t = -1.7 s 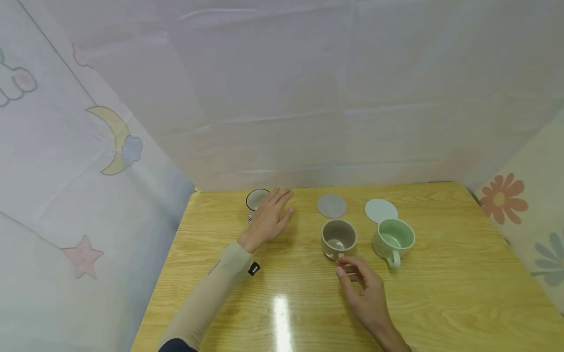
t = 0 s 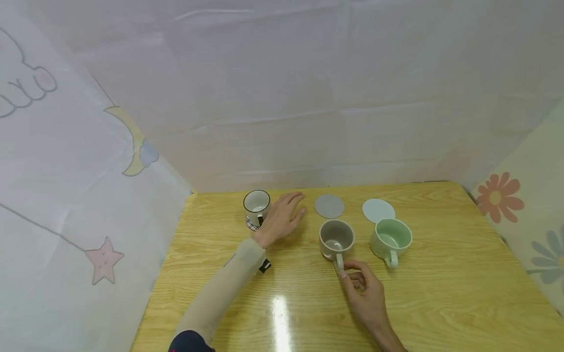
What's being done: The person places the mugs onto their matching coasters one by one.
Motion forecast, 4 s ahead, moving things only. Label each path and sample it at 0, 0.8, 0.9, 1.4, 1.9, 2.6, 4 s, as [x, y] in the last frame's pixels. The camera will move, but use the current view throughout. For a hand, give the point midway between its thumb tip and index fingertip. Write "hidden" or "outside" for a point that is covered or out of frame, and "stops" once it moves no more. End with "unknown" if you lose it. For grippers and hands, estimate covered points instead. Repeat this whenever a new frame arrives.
left hand: [310, 203] [313, 200] [313, 200] [316, 201] [319, 201] [322, 203] [326, 206]

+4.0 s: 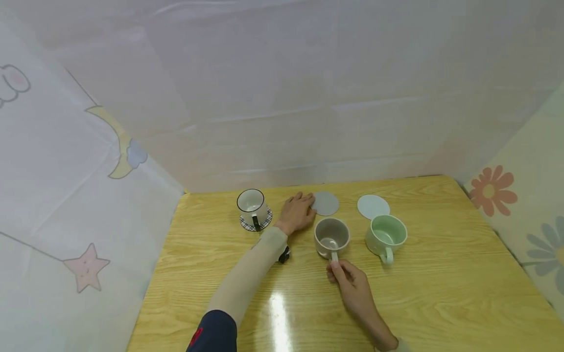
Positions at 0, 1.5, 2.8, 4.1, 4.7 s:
gray-brown ceramic mug: [331, 239] [329, 237] [331, 231] [332, 220] [332, 216]
right hand: [336, 267] [337, 265] [341, 259] [342, 247] [341, 241]

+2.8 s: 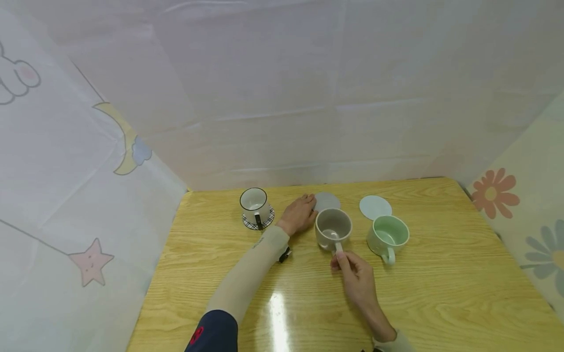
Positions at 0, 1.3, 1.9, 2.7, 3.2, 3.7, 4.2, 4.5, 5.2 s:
gray-brown ceramic mug: [333, 230] [335, 219] [334, 215] [334, 212] [335, 211] [336, 208] [341, 203] [341, 200] [341, 196]
right hand: [343, 258] [344, 246] [343, 240] [343, 236] [345, 235] [345, 230] [349, 225] [350, 223] [351, 219]

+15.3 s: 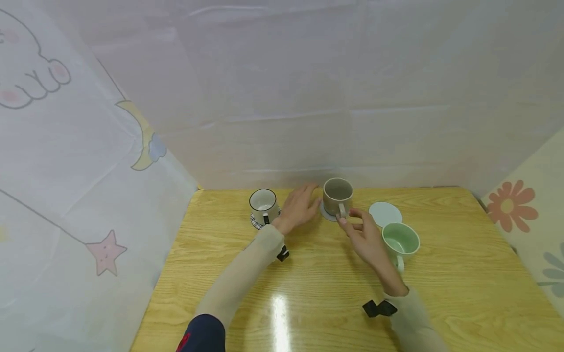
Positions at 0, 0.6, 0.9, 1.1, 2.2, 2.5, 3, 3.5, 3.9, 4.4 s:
left hand: [326, 191] [334, 189] [336, 188] [338, 188] [354, 192] [357, 193] [362, 195] [367, 195] [371, 195] [374, 194]
right hand: [352, 214] [362, 218] [366, 222] [370, 223] [398, 237] [406, 239] [415, 248] [415, 256] [409, 261] [409, 265]

